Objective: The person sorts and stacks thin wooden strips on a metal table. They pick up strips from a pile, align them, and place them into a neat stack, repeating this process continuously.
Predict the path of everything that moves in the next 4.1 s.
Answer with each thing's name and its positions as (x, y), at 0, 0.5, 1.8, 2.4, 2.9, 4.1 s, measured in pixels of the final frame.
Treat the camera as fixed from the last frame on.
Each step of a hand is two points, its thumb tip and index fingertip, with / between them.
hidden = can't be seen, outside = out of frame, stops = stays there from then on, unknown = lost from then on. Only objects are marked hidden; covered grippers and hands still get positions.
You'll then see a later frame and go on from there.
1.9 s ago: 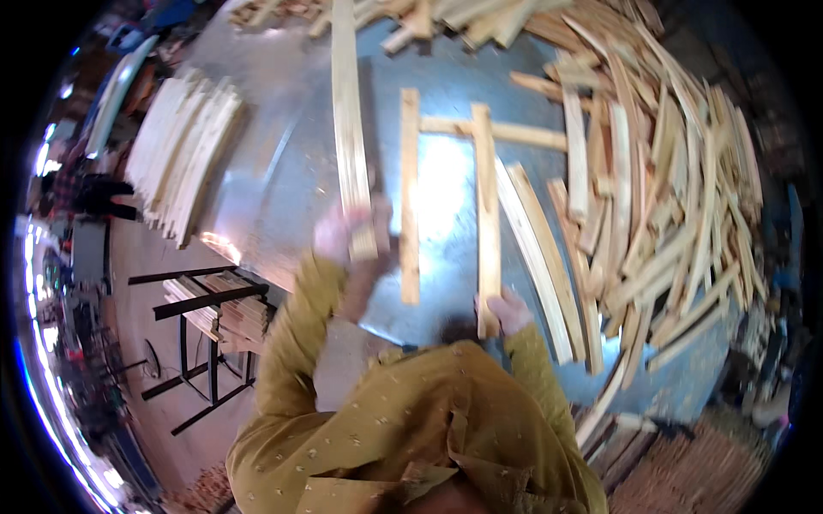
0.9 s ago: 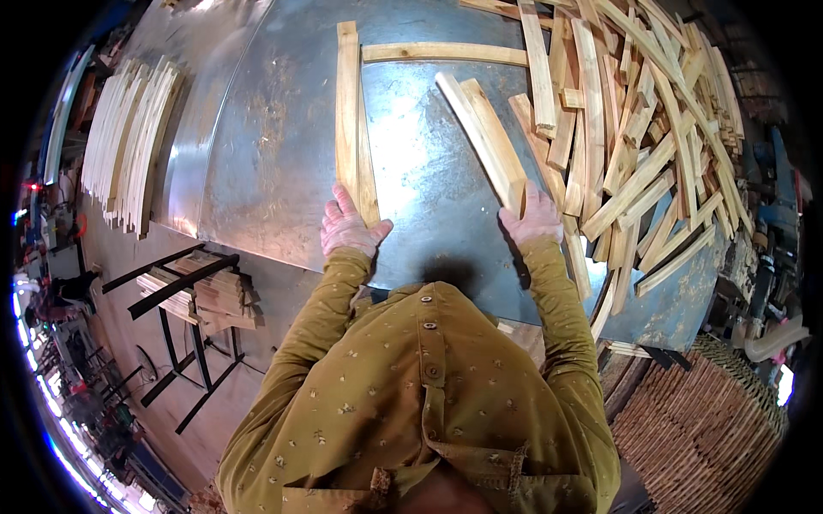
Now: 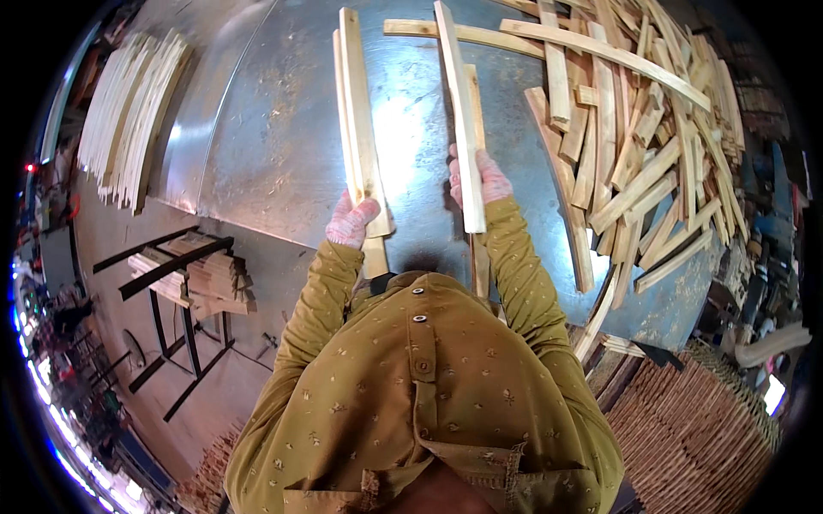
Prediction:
tan wooden strip: (348, 148) (322, 121) (350, 134) (365, 137) hidden hidden
tan wooden strip: (363, 122) (334, 106) (320, 136) (356, 107) hidden hidden
curved pale wooden strip: (462, 116) (476, 124) (236, 154) stops
tan wooden strip: (478, 173) (478, 173) (478, 173) (478, 173) (478, 173) (427, 20)
knotty wooden strip: hidden hidden (536, 43) (457, 113) (380, 137) (330, 128)
bundle of wooden strips: hidden hidden hidden hidden (369, 134) (316, 129)
left hand: (373, 202)/(370, 187) (341, 209)/(301, 184) (332, 213)/(304, 206) (371, 176)/(356, 152) (373, 172)/(371, 158) (331, 220)/(285, 196)
right hand: (480, 148)/(455, 155) (505, 192)/(465, 170) (608, 80)/(609, 44) (445, 117)/(470, 109) (379, 152)/(388, 152) (449, 60)/(452, 20)

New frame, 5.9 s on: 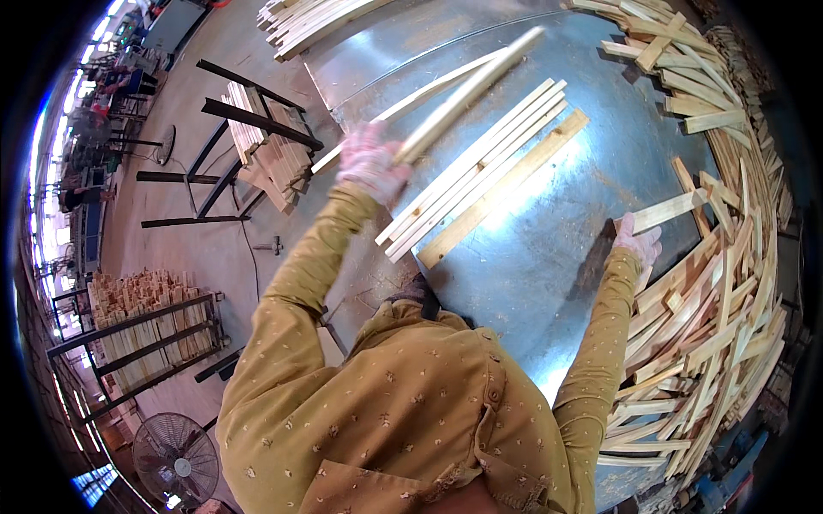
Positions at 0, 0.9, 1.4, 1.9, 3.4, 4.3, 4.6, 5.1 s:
curved pale wooden strip: (403, 104) (403, 104) (403, 104) (434, 95) (438, 78) (427, 104) stops
bundle of wooden strips: (471, 167) (490, 161) (481, 167) (483, 177) (483, 177) (499, 171) (521, 196) (520, 184)
pale wooden strip: (669, 209) (598, 250) (558, 222) (504, 191) (504, 191) hidden hidden hidden
reddish wooden strip: hidden hidden hidden hidden (614, 188) (522, 171) (530, 202) (526, 190)
left hand: (406, 170)/(397, 149) (475, 242)/(454, 177) (455, 225)/(446, 174) (372, 147)/(355, 107) (385, 142)/(374, 117) (485, 226)/(470, 166) (485, 182)/(513, 194) (481, 211)/(474, 203)
right hand: (627, 214)/(657, 232) (554, 314)/(557, 275) (503, 266)/(519, 259) (470, 270)/(488, 246) (614, 247)/(644, 233) (524, 238)/(529, 229) (530, 238)/(542, 218) (492, 232)/(532, 220)

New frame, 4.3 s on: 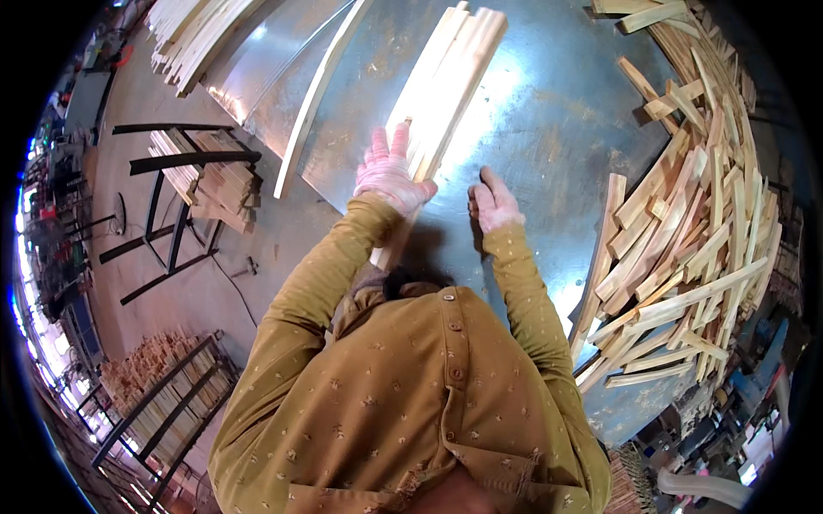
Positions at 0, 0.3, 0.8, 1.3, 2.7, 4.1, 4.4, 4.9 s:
curved pale wooden strip: (315, 93) (315, 93) (315, 93) (300, 27) (88, 182) (233, 79) (237, 50) (208, 110)
bundle of wooden strips: (431, 122) (462, 140) (458, 128) (420, 90) hidden hidden hidden hidden
reddish wooden strip: (453, 116) (470, 146) (463, 133) hidden hidden hidden hidden hidden
left hand: (430, 185)/(396, 128) (413, 141)/(448, 142) (420, 171)/(413, 164) (305, 107)/(300, 93) (96, 185)/(77, 190) (260, 102)/(261, 91) (265, 88)/(262, 70) (241, 100)/(242, 54)
right hand: (477, 184)/(481, 171) (480, 184)/(490, 157) (441, 188)/(481, 161) (362, 138)/(432, 110) (139, 140)/(140, 134) (277, 176)/(280, 176) (310, 186)/(336, 174) (299, 219)/(315, 159)

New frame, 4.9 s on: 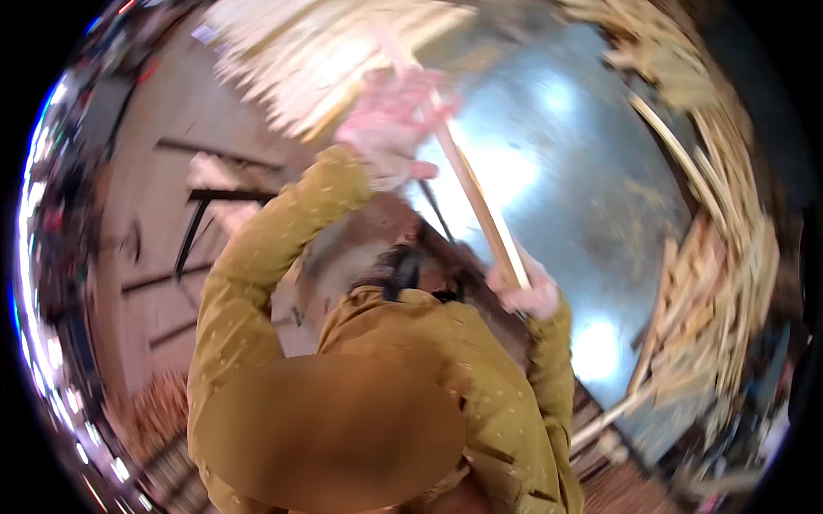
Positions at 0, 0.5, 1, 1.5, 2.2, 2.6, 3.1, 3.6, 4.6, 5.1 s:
curved pale wooden strip: (463, 173) (187, 253) (222, 225) hidden hidden hidden hidden hidden hidden hidden
tan wooden strip: (615, 414) (615, 414) (615, 414) (615, 414) (623, 405) (653, 407) (643, 230) (698, 254) (715, 273) (715, 273)
tan wooden strip: hidden hidden hidden hidden hidden hidden (650, 388) (699, 305) (713, 288) (713, 288)
tan wooden strip: hidden hidden hidden hidden hidden hidden hidden hidden (734, 226) (614, 263)
left hand: (427, 159)/(442, 107) (197, 250)/(198, 252) (216, 227)/(220, 227) (252, 231)/(252, 225) (557, 280)/(552, 269) (604, 337)/(601, 334) (612, 235)/(606, 223) (645, 294)/(640, 290) (629, 267)/(620, 261) (624, 246)/(612, 246)
right hand: (502, 296)/(494, 237) (342, 241)/(339, 215) (282, 281)/(296, 268) (320, 263)/(337, 245) (594, 411)/(601, 425) (600, 447)/(615, 448) (617, 405)/(629, 412) (660, 359)/(668, 348) (727, 247)/(738, 243) (742, 273)/(747, 283)

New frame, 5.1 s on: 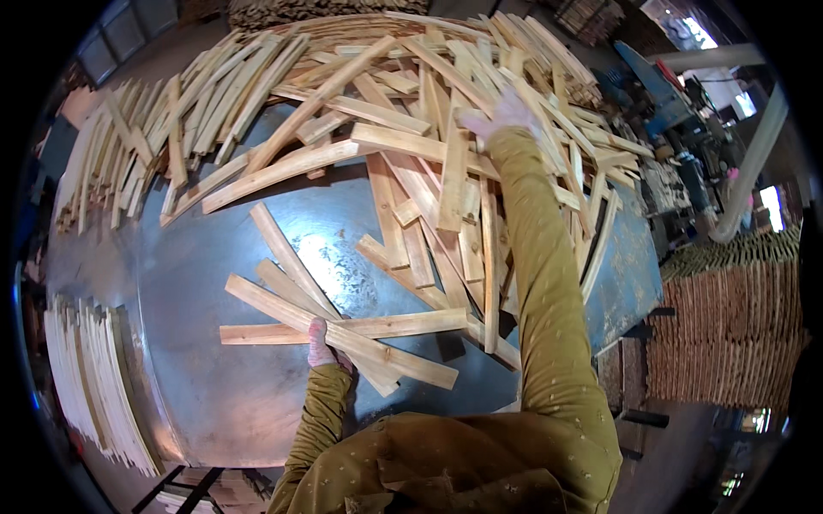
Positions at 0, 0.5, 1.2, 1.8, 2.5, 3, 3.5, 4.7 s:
tan wooden strip: (345, 329) (291, 375) hidden hidden hidden hidden hidden hidden
tan wooden strip: (337, 334) (286, 375) hidden hidden hidden hidden hidden hidden
reddish wooden strip: hidden (376, 112) (294, 345) (290, 353) hidden hidden hidden hidden
bunch of wooden strips: hidden hidden (253, 373) (243, 380) stops
pair of yellowish wooden strips: hidden hidden (290, 293) (290, 305) (249, 362) (238, 375) (223, 492) hidden
red-streaked wooden strip: hidden hidden hidden (280, 230) (240, 331) (246, 285) (269, 322) (290, 434)
left hand: (317, 323)/(328, 317) (267, 369)/(273, 363) (282, 393)/(243, 387) (257, 405)/(229, 393) (251, 427)/(237, 411) (292, 421)/(255, 392) (284, 496)/(268, 493) outside
right hand: (465, 126)/(493, 115) (442, 176)/(466, 138) (298, 336)/(290, 343) (300, 339)/(297, 323) (264, 376)/(254, 371) (269, 378)/(277, 357) (276, 353)/(275, 357) (306, 442)/(309, 434)

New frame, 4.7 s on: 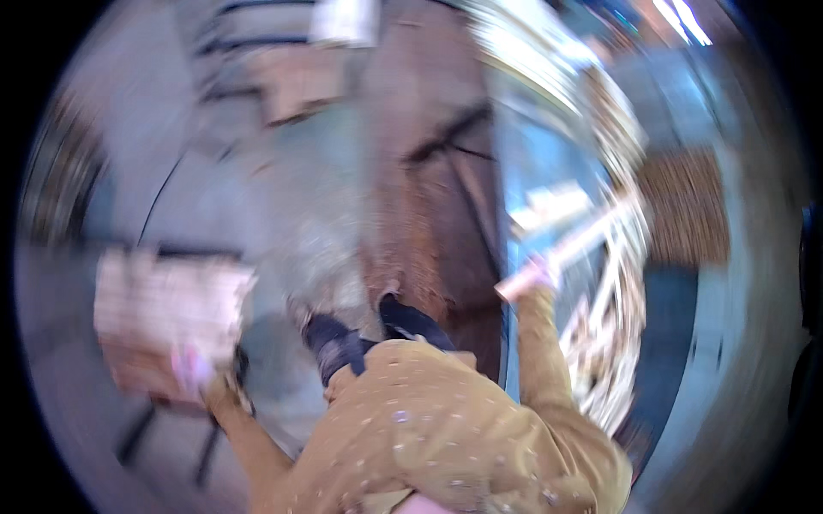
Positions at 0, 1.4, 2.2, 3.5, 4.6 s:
bunch of wooden strips: (550, 208) (571, 197) (548, 166) (567, 170) (571, 173)
tan wooden strip: hidden (580, 253) (577, 245) (595, 231) hidden
pinkish wooden strip: hidden hidden hidden (561, 241) (555, 213)
left hand: (187, 323)/(177, 318) (559, 206)/(558, 199) (504, 169)/(518, 141) (560, 245)/(544, 241) (518, 181)/(526, 146)
right hand: (538, 251)/(533, 253) (559, 204)/(554, 212) (555, 255)/(549, 254) (560, 249)/(547, 248) (602, 323)/(604, 322)

